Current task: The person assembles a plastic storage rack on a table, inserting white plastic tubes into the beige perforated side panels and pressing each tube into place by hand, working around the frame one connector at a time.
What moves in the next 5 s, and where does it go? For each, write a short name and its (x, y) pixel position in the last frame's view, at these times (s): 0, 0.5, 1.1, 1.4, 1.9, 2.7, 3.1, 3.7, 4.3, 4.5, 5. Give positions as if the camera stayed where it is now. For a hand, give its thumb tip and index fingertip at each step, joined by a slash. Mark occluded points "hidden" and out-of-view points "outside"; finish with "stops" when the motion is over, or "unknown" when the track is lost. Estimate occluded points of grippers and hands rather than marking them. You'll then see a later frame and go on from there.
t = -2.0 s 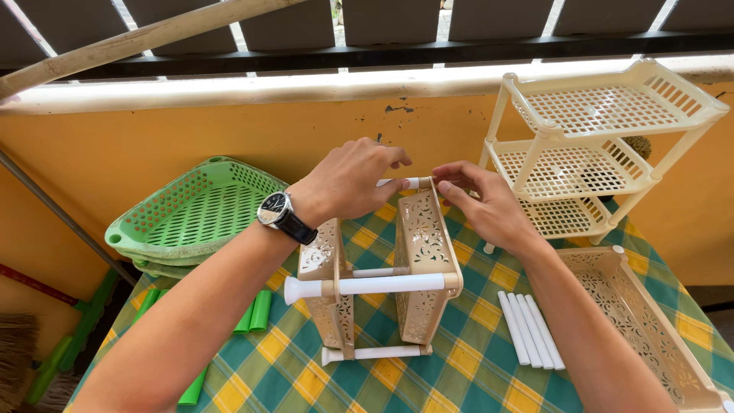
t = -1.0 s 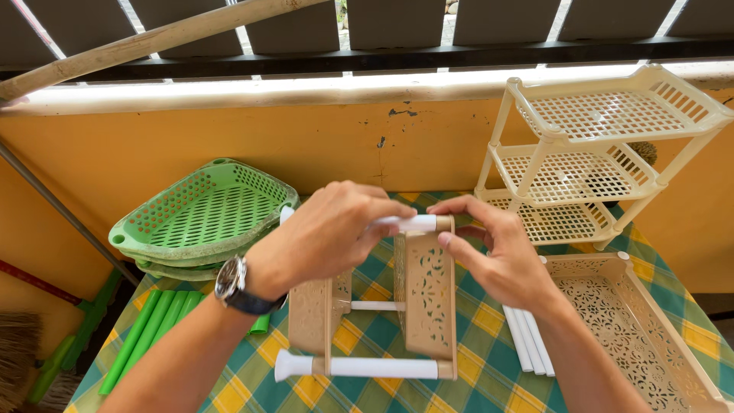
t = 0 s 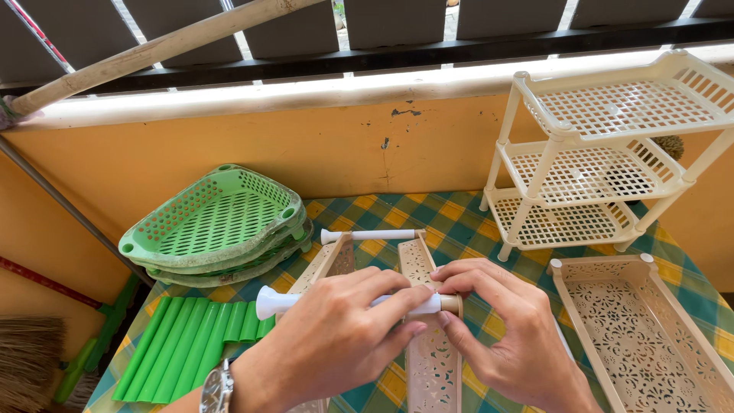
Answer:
beige two-tier plastic rack with white tubes: (376, 327) (375, 325) (375, 327) (374, 326) (373, 326) (375, 325) (375, 326) (376, 324) (373, 315) (368, 317) (365, 308)
left hand: (415, 331)/(426, 296) (442, 317)/(427, 295) (453, 318)/(415, 306) (454, 319)/(417, 310) (453, 318)/(413, 312) (454, 319)/(404, 314) (436, 321)/(405, 313) (444, 318)/(408, 304) (372, 412)/(386, 409) (362, 408)/(366, 406) (379, 397)/(391, 389)
right hand: (443, 319)/(445, 291) (447, 326)/(444, 299) (451, 331)/(444, 298) (448, 334)/(437, 295) (443, 335)/(439, 298) (442, 333)/(445, 301) (441, 332)/(445, 303) (436, 325)/(448, 299) (435, 293)/(444, 267) (439, 301)/(461, 255) (479, 399)/(445, 355)

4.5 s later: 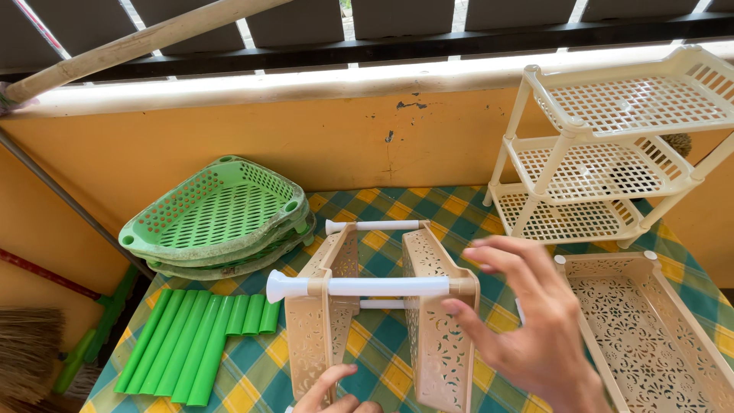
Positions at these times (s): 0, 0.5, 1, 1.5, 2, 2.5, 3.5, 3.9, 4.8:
beige two-tier plastic rack with white tubes: (378, 314) (376, 306) (374, 302) (377, 314) (375, 315) (377, 319) (381, 315) (383, 308) (392, 298)
left hand: (366, 400)/(370, 399) (386, 393)/(399, 385) (393, 394)/(399, 373) (395, 393)/(405, 364) (398, 375)/(411, 345) (398, 385)/(427, 343) (438, 295)/(418, 276) (448, 288)/(415, 273) (458, 285)/(411, 266)
right hand: (450, 299)/(473, 254) (485, 395)/(453, 351) (450, 391)/(446, 363) (462, 384)/(465, 354) (458, 368)/(460, 332) (457, 360)/(466, 331) (450, 284)/(457, 267) (450, 282)/(453, 260) (450, 286)/(457, 266)

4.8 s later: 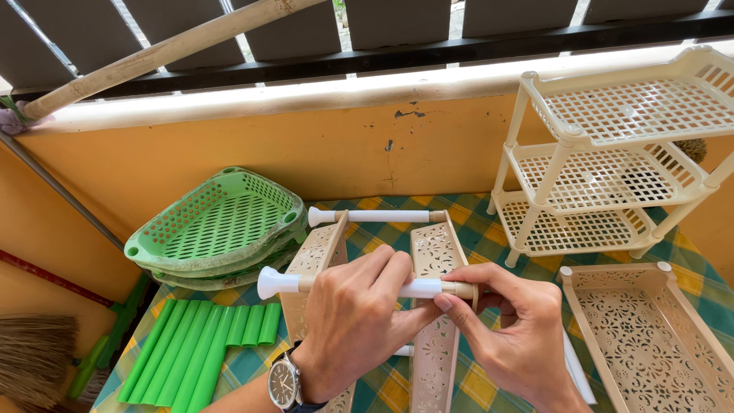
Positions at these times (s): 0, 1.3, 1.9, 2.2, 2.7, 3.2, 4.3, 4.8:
beige two-tier plastic rack with white tubes: (373, 317) (372, 320) (376, 320) (385, 320) (397, 320) (386, 314) stops
left hand: (447, 302)/(399, 282) (437, 303)/(406, 280) (316, 406)/(306, 371) (360, 409)/(318, 348) outside/(329, 360) outside/(344, 380) outside/(352, 335) outside/(351, 384)
right hand: (442, 302)/(449, 281) (439, 300)/(445, 279) (449, 300)/(449, 261) (451, 305)/(453, 261) outside/(481, 369) outside/(458, 406) outside/(468, 370) outside/(480, 377)

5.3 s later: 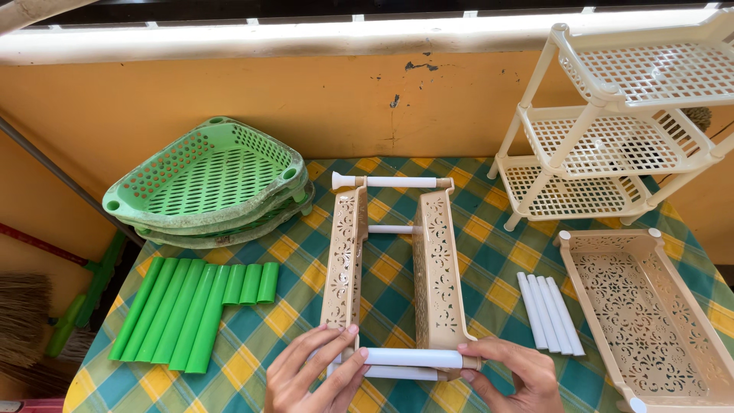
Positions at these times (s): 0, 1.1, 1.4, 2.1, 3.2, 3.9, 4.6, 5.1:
beige two-tier plastic rack with white tubes: (392, 273) (393, 301) (392, 299) (394, 298) (390, 297) (389, 292) stops
left hand: (366, 361)/(363, 352) (293, 269)/(324, 219) (255, 238)/(335, 215) (223, 195)/(196, 131) (298, 235)/(314, 189) (436, 241)/(453, 218) (436, 228)/(471, 213) (433, 233)/(491, 217)
right hand: (465, 371)/(466, 344) (480, 293)/(481, 267) (481, 294)/(480, 267) (481, 296)/(480, 269) (477, 292)/(477, 267) (473, 230)/(476, 209) (467, 219)/(466, 205) (466, 223)/(466, 211)

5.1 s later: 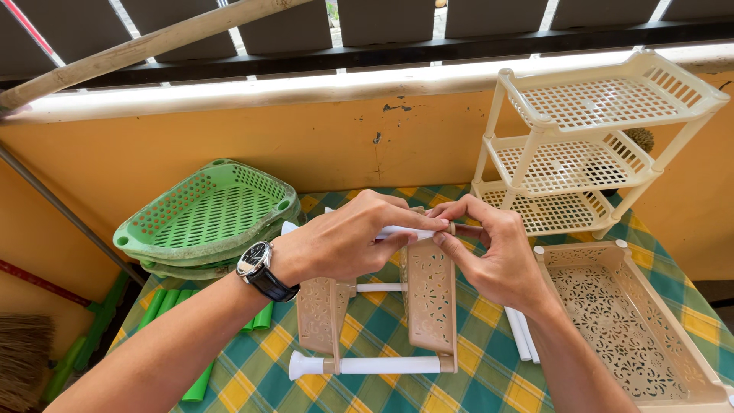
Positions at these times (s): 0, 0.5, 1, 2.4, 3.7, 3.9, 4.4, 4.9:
beige two-tier plastic rack with white tubes: (375, 295) (373, 290) (371, 284) (371, 283) (368, 281) stops
left hand: (408, 242)/(453, 225) (425, 244)/(427, 214) (433, 243)/(403, 224) (439, 235)/(404, 224) (436, 236)/(397, 226) (437, 233)/(397, 222) (433, 232)/(396, 220) (426, 229)/(401, 213)
right hand: (437, 234)/(437, 224) (434, 237)/(433, 218) (432, 234)/(431, 222) (433, 231)/(427, 215) (430, 230)/(430, 223) (429, 228)/(432, 224) (428, 227)/(429, 216) (431, 224)/(426, 206)

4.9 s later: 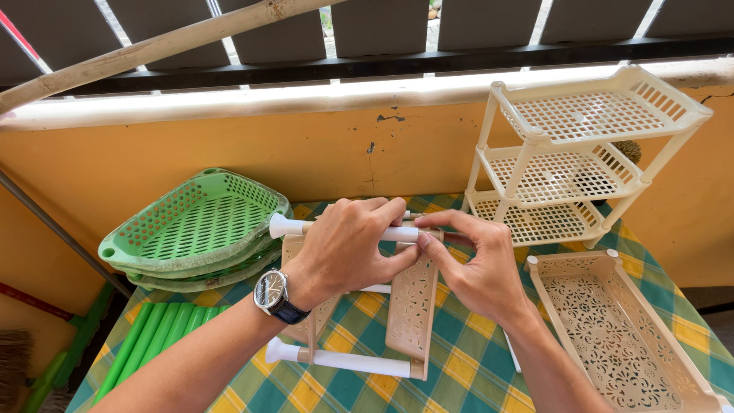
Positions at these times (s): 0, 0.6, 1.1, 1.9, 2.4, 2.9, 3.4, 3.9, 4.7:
beige two-tier plastic rack with white tubes: (358, 294) (359, 294) (362, 290) (366, 293) (365, 294) (366, 289) (363, 265) (363, 251) (363, 244)
left hand: (418, 244)/(393, 228) (418, 246)/(393, 222) (338, 375)/(357, 363) (325, 368)/(342, 348) (326, 369)/(343, 350) (334, 370)/(346, 346) (336, 334)/(349, 310) (342, 288)/(352, 261) (419, 268)/(417, 245)
right hand: (423, 239)/(418, 220) (422, 236)/(421, 224) (422, 234)/(422, 219) (446, 352)/(471, 276) (425, 382)/(423, 360) (436, 374)/(434, 355) (445, 335)/(440, 310) (438, 293)/(433, 266) (441, 276)/(427, 240)

